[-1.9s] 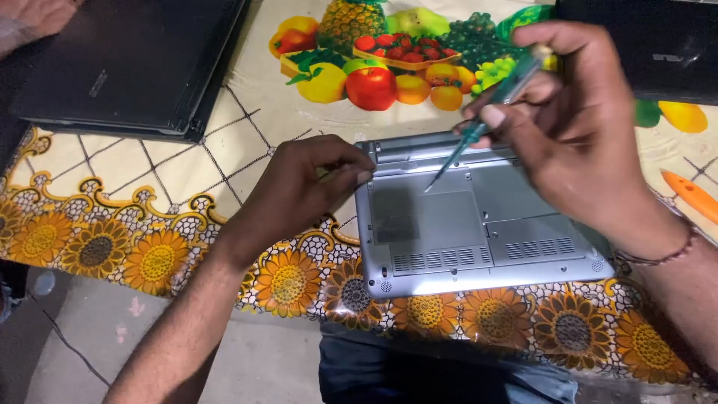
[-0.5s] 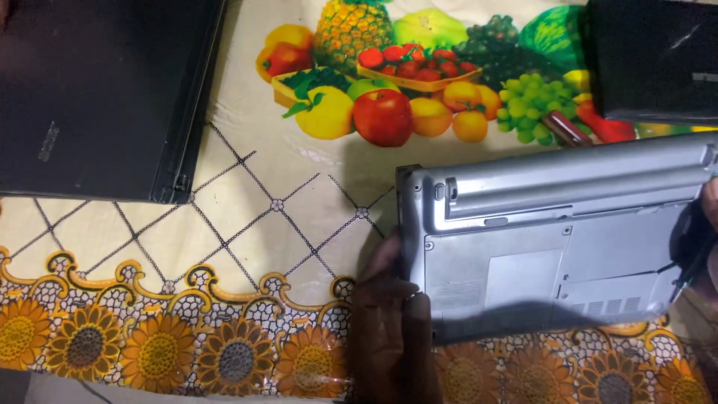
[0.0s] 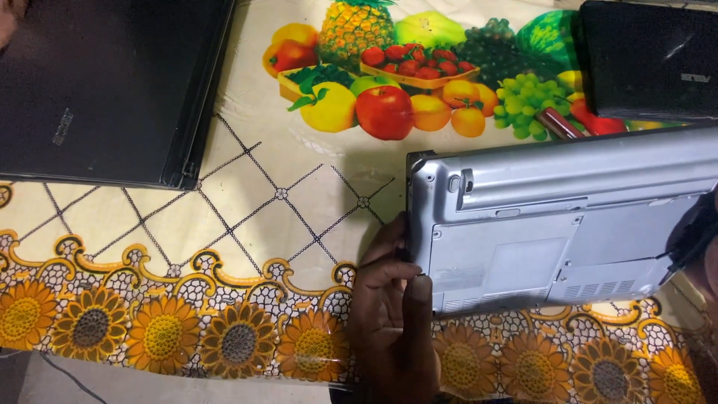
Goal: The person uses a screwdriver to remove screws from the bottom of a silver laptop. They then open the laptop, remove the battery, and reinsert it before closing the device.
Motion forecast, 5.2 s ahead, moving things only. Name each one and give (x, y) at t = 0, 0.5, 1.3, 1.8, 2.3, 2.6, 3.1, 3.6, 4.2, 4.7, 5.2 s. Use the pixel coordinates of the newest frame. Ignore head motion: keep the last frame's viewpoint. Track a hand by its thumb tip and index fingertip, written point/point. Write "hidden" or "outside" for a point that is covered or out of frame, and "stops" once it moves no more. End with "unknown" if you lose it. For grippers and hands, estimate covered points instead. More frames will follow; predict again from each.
small silver Toshiba laptop with brown lid: (555, 222) (563, 222) (555, 226) (545, 230) (564, 225) (564, 226) (523, 240) (523, 269) (503, 261) stops
small green tester screwdriver: hidden (698, 241) (709, 220) (699, 219) (708, 225) (708, 228) (648, 188) (631, 201) outside outside outside
long red-handled screwdriver: (561, 125) (561, 125) (561, 125) (561, 125) (561, 125) (561, 125) (561, 125) (561, 125) (561, 125) (665, 208) outside
left hand: (419, 282)/(421, 275) (411, 280)/(414, 225) (409, 271)/(405, 224) (405, 261)/(402, 217) (405, 266)/(404, 225) (405, 266)/(405, 225) (406, 257)/(408, 225) (389, 278)/(396, 259) (419, 360)/(423, 350) (425, 355)/(430, 339) (455, 371)/(443, 340)

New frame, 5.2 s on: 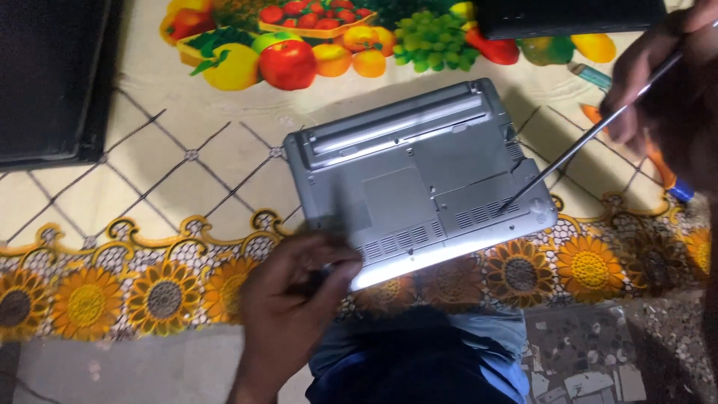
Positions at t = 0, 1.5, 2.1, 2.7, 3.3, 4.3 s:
long red-handled screwdriver: (623, 110) (422, 124) (357, 138) (357, 162) (343, 169) (345, 161)
left hand: (358, 269)/(341, 242) (354, 275)/(360, 241) (313, 287)/(322, 259) (304, 297)/(309, 271) (300, 295)/(318, 273) (329, 284)/(340, 269)
right hand: (708, 32)/(672, 21) (400, 151)/(413, 134) (336, 193)/(335, 174) (339, 232)/(328, 215) (332, 249)/(328, 238) (303, 285)/(271, 249)

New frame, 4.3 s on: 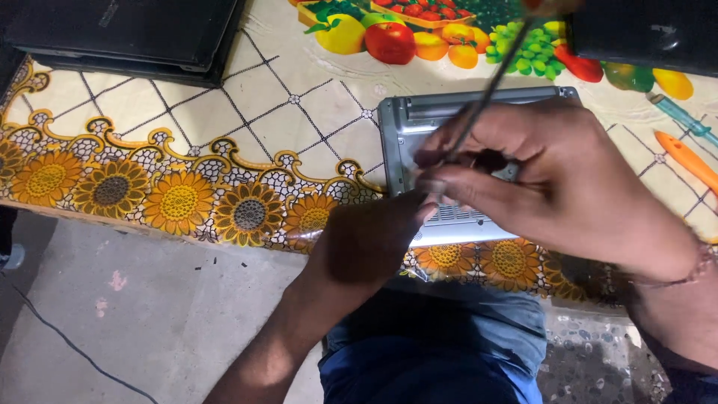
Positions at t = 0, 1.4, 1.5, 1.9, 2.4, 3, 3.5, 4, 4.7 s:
long red-handled screwdriver: (485, 99) (486, 117) (495, 120) (490, 114) (503, 114) (502, 114) (507, 116) (502, 117) hidden
left hand: (428, 215)/(437, 206) (414, 215)/(426, 210) (423, 216)/(453, 164) (427, 233)/(447, 189) (436, 217)/(440, 205) (419, 237)/(444, 213) (431, 234)/(451, 209) (424, 236)/(418, 217) (417, 240)/(418, 209)
right hand: (436, 189)/(417, 151) (449, 182)/(417, 159) (437, 185)/(421, 187) (431, 183)/(433, 194) (426, 177)/(438, 187) (445, 186)/(415, 167) (425, 183)/(430, 188) (423, 171)/(459, 190) outside

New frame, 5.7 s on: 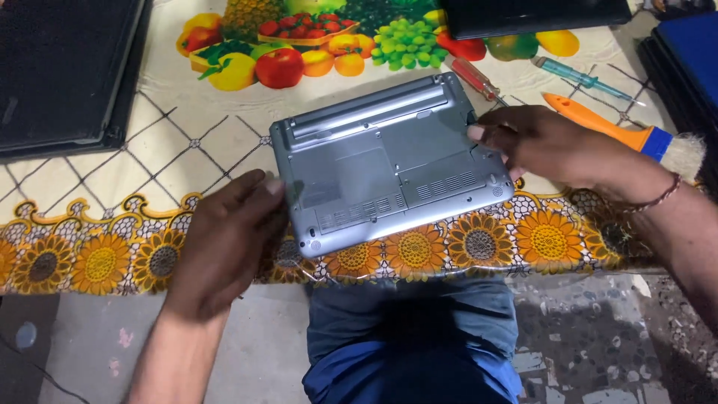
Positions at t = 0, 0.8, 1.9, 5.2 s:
small silver Toshiba laptop with brown lid: (389, 163) (375, 90) (384, 154) (361, 105)
left hand: (285, 185)/(296, 180) (284, 30)/(324, 52) (386, 109)/(329, 94) (409, 156)/(399, 96)
right hand: (470, 129)/(471, 142) (440, 172)/(431, 104) (389, 205)/(360, 235) unknown

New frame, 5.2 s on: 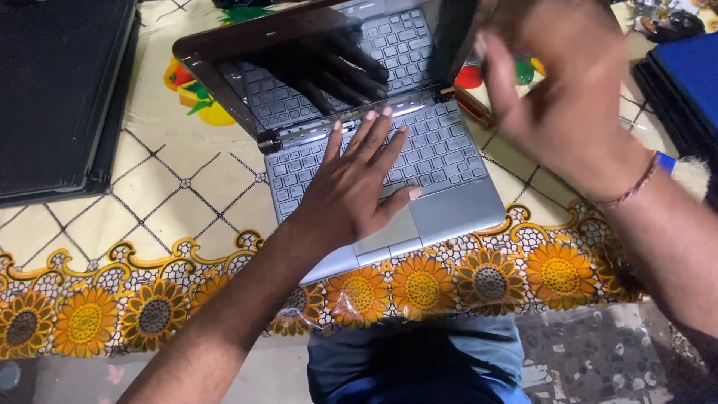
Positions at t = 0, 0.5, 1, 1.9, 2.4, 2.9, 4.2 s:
orange and blue paintbrush: (666, 166) (666, 166) (666, 166) (666, 166) (608, 137) (555, 110) (615, 143)
left hand: (417, 192)/(403, 129) (413, 192)/(399, 128) (221, 135)/(214, 121) (214, 99)/(268, 102) (199, 99)/(261, 75) (262, 165)/(230, 136) (417, 261)/(401, 205)

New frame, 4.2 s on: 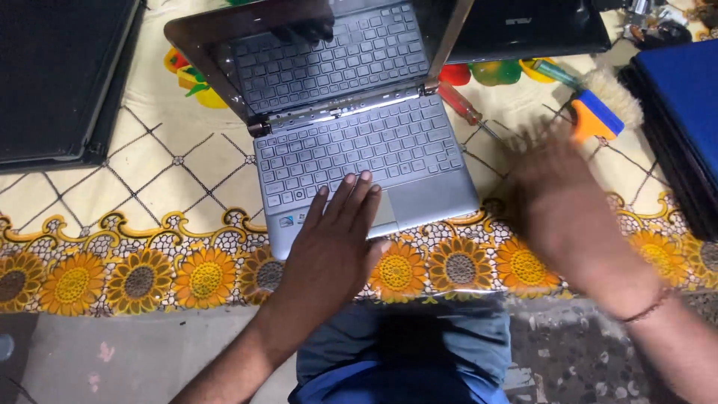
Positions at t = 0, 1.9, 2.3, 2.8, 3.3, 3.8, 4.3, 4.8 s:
small silver Toshiba laptop with brown lid: (348, 123) (347, 124) (350, 127) (352, 120) (353, 122) (350, 121) (356, 147) (359, 163)
left hand: (388, 243)/(376, 189) (236, 138)/(245, 118) (217, 136)/(241, 128) (183, 39)/outside (180, 30)/outside outside (222, 116)/(236, 85) (286, 249)/(291, 216)
right hand: (504, 197)/(495, 168) (602, 42)/(593, 41) (522, 101)/(501, 63) (542, 110)/(532, 96) (535, 147)/(542, 162) outside/(545, 18) (493, 41)/(467, 27) (487, 214)/(464, 193)

